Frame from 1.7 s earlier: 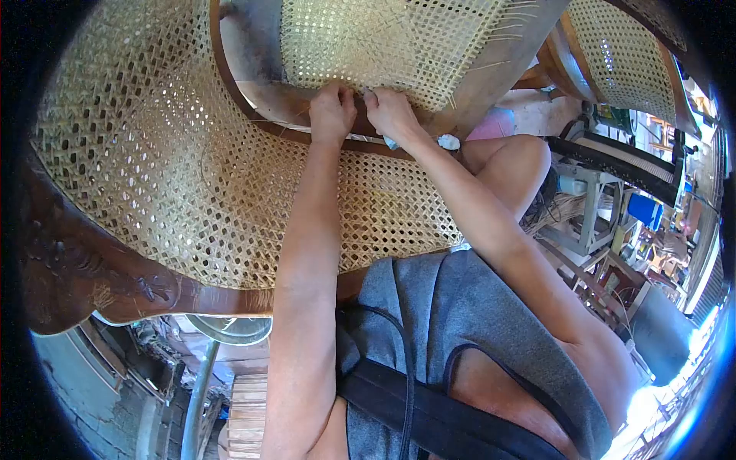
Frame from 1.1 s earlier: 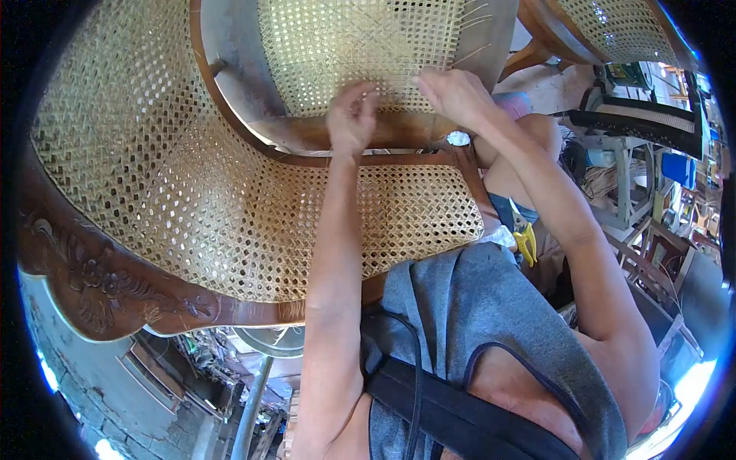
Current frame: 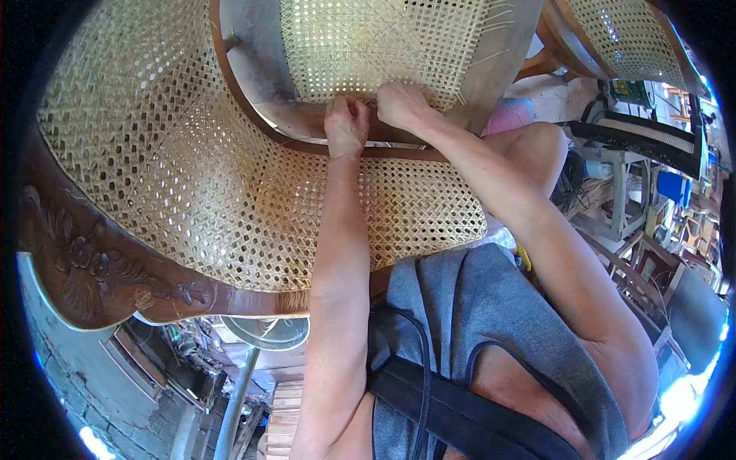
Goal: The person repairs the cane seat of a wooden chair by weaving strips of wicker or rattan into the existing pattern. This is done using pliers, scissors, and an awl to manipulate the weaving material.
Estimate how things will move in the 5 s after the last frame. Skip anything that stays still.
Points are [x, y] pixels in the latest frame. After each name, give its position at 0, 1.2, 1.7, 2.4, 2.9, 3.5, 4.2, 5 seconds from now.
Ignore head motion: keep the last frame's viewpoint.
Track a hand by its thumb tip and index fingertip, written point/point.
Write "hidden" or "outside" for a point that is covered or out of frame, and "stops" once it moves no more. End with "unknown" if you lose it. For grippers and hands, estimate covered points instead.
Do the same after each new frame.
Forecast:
metal awl with pale blue handle: hidden hidden [445, 68] [451, 81] [455, 97] [456, 99] [391, 93] [385, 93]
long thin rattan strand: [366, 101] [396, 96] [396, 89] [387, 88] [351, 124] [337, 128] [370, 94] [375, 93]
left hand: [359, 101]/[353, 104] [372, 102]/[365, 100] [355, 105]/[350, 105] [338, 84]/[343, 84] [374, 89]/[379, 97] [310, 112]/[310, 108] [369, 95]/[364, 98] [369, 94]/[366, 97]
right hand: [389, 107]/[390, 104] [417, 93]/[426, 98] [442, 67]/[453, 80] [447, 80]/[456, 90] [452, 93]/[458, 102] [456, 98]/[457, 107] [408, 102]/[408, 103] [395, 96]/[402, 94]

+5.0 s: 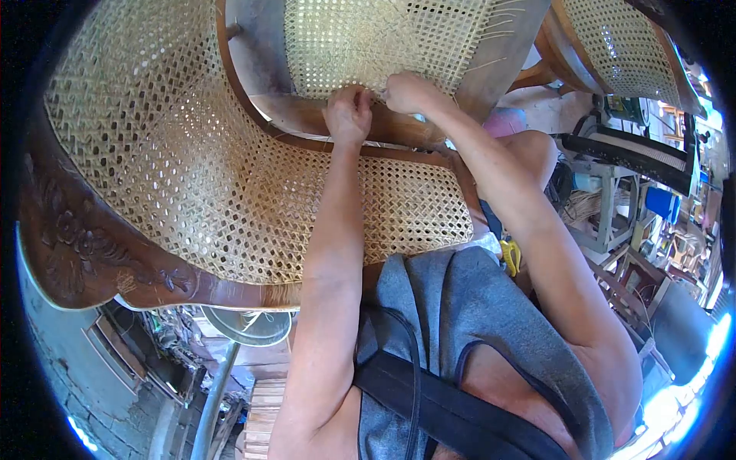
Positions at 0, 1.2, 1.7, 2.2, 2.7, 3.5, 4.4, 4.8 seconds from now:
metal awl with pale blue handle: [381, 93] [415, 87] [475, 63] [529, 46] [510, 57] [427, 101] [382, 89] [385, 90]
long thin rattan strand: [370, 92] [376, 95] [391, 81] [426, 70] [419, 74] [364, 84] [371, 91] [379, 90]
left hand: [365, 93]/[361, 95] [349, 107]/[342, 107] [350, 107]/[344, 111] [353, 103]/[350, 104] [331, 121]/[329, 122] [366, 84]/[358, 82] [367, 90]/[358, 87] [375, 90]/[369, 88]
right hand: [390, 96]/[397, 95] [408, 96]/[407, 89] [453, 75]/[448, 71] [517, 35]/[515, 32] [499, 42]/[494, 44] [427, 106]/[430, 106] [402, 98]/[403, 94] [403, 97]/[406, 99]

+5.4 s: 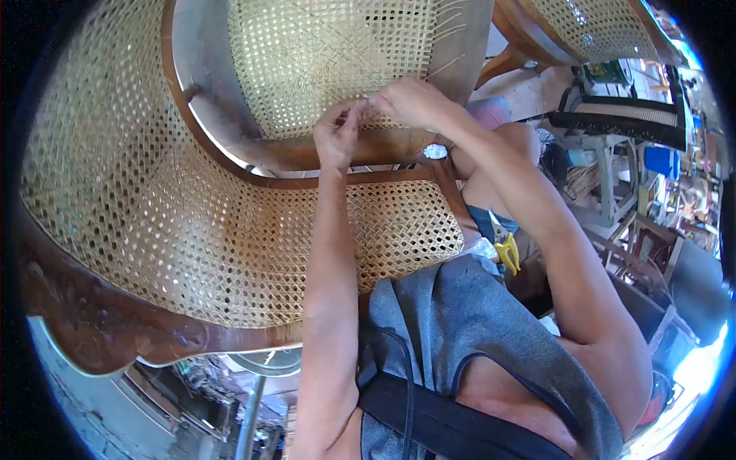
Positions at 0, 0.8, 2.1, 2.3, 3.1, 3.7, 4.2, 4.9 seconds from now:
metal awl with pale blue handle: [377, 99] hidden [380, 103] [391, 97] [450, 67] [365, 104] [372, 99] [382, 93]
long thin rattan strand: [366, 101] [345, 109] [351, 114] [358, 107] [399, 67] [345, 106] [355, 102] [376, 92]
left hand: [364, 105]/[365, 104] [339, 111]/[338, 113] [347, 124]/[340, 121] [350, 120]/[342, 119] [383, 76]/[388, 76] [344, 108]/[338, 109] [354, 107]/[348, 110] [370, 98]/[373, 97]
right hand: [380, 100]/[395, 106] [370, 113]/[374, 115] [363, 110]/[365, 104] [388, 105]/[386, 97] [414, 49]/[408, 56] [381, 109]/[380, 107] [381, 111]/[384, 113] [395, 97]/[405, 101]

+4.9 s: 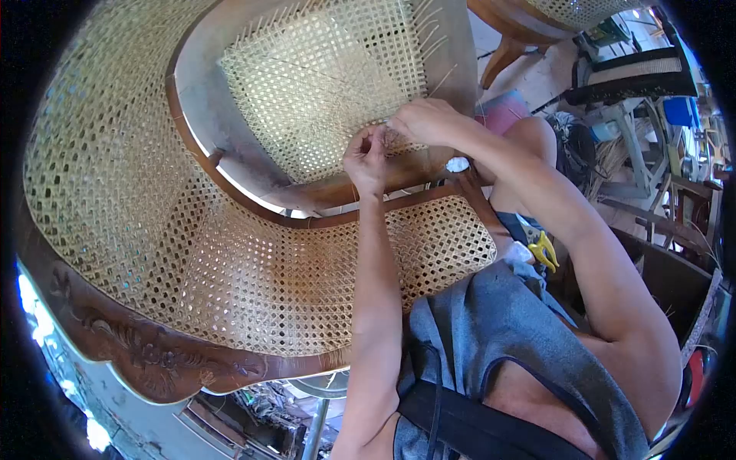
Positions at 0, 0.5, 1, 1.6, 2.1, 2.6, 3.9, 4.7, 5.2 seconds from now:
metal awl with pale blue handle: [388, 124] hidden hidden [377, 136] [435, 73] [391, 118] [397, 111] [409, 100] [417, 92]
long thin rattan strand: [382, 124] [369, 130] [382, 122] [364, 135] [410, 99] [371, 127] [386, 112] [383, 114] [393, 114]
left hand: [379, 131]/[381, 129] [369, 134]/[368, 136] [376, 138]/[371, 133] [377, 139]/[369, 137] [404, 107]/[401, 101] [370, 132]/[364, 133] [388, 116]/[386, 115] [386, 120]/[384, 115] [387, 124]/[376, 118]
right hand: [400, 125]/[411, 126] [390, 134]/[390, 131] [408, 113]/[417, 115] [378, 135]/[374, 131] [413, 86]/[412, 92] [402, 122]/[409, 120] [410, 113]/[418, 114] [402, 113]/[409, 110] [410, 97]/[410, 101]

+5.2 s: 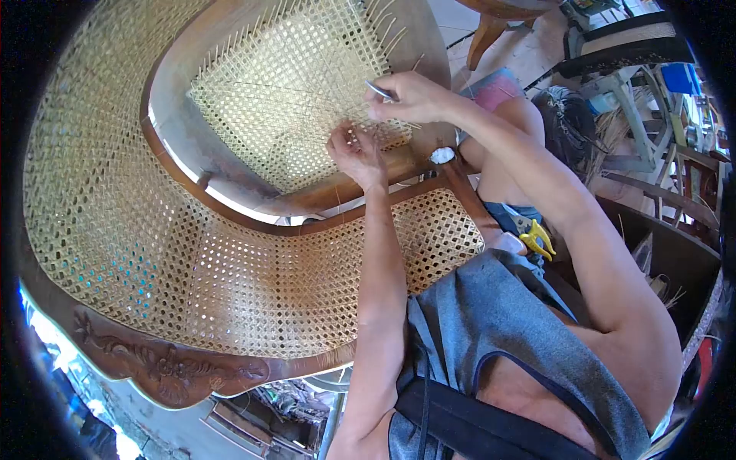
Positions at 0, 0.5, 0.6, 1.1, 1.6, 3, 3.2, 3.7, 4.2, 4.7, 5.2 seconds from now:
metal awl with pale blue handle: [382, 92] [376, 74] [379, 66] [371, 105] hidden [367, 103] [369, 96] [376, 91] [383, 86] [378, 89] hidden
long thin rattan strand: [361, 117] [366, 93] [368, 83] [354, 112] [347, 111] [357, 105] [361, 98] [382, 77] [362, 92] [369, 89] [394, 67]
left hand: [358, 128]/[346, 123] [375, 108]/[362, 101] [377, 90]/[371, 83] [354, 116]/[351, 120] [349, 118]/[347, 119] [357, 111]/[356, 113] [360, 105]/[357, 105] [371, 108]/[361, 104] [364, 95]/[365, 99] [364, 95]/[361, 95] [387, 80]/[380, 76]
right hand: [373, 99]/[376, 102] [390, 86]/[383, 77] [374, 77]/[376, 76] [391, 108]/[389, 106] [378, 110]/[379, 108] [381, 100]/[382, 99] [384, 99]/[390, 96] [403, 56]/[427, 61] [395, 82]/[408, 85] [392, 90]/[397, 89] [409, 55]/[432, 59]

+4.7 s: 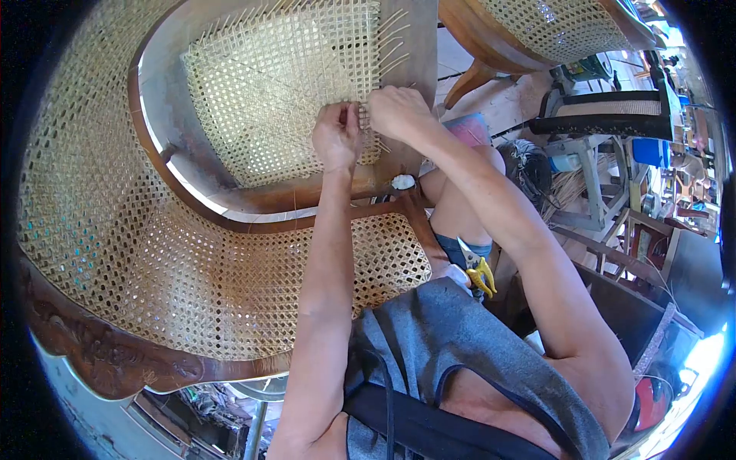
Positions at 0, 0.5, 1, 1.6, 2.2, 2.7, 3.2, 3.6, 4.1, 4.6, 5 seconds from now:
metal awl with pale blue handle: [366, 106] hidden hidden [372, 97] [382, 90] [378, 91] [375, 98] [374, 99] [394, 89] [394, 91] [384, 88]
long thin rattan strand: [357, 103] [389, 90] [359, 100] [364, 101] [368, 96] [366, 99] [366, 101] [366, 100] [367, 94] [358, 87] [368, 93]
left hand: [350, 108]/[348, 108] [379, 100]/[373, 94] [357, 105]/[357, 107] [363, 109]/[359, 100] [360, 97]/[363, 97] [361, 99]/[361, 104] [360, 97]/[361, 102] [361, 99]/[360, 105] [364, 96]/[360, 98] [358, 96]/[358, 92] [368, 99]/[365, 97]
right hand: [379, 110]/[383, 111] [408, 82]/[425, 91] [394, 105]/[393, 105] [380, 95]/[390, 99] [398, 96]/[401, 98] [393, 99]/[398, 100] [388, 99]/[392, 100] [391, 102]/[391, 105] [396, 95]/[406, 102] [404, 101]/[408, 106] [382, 93]/[396, 105]

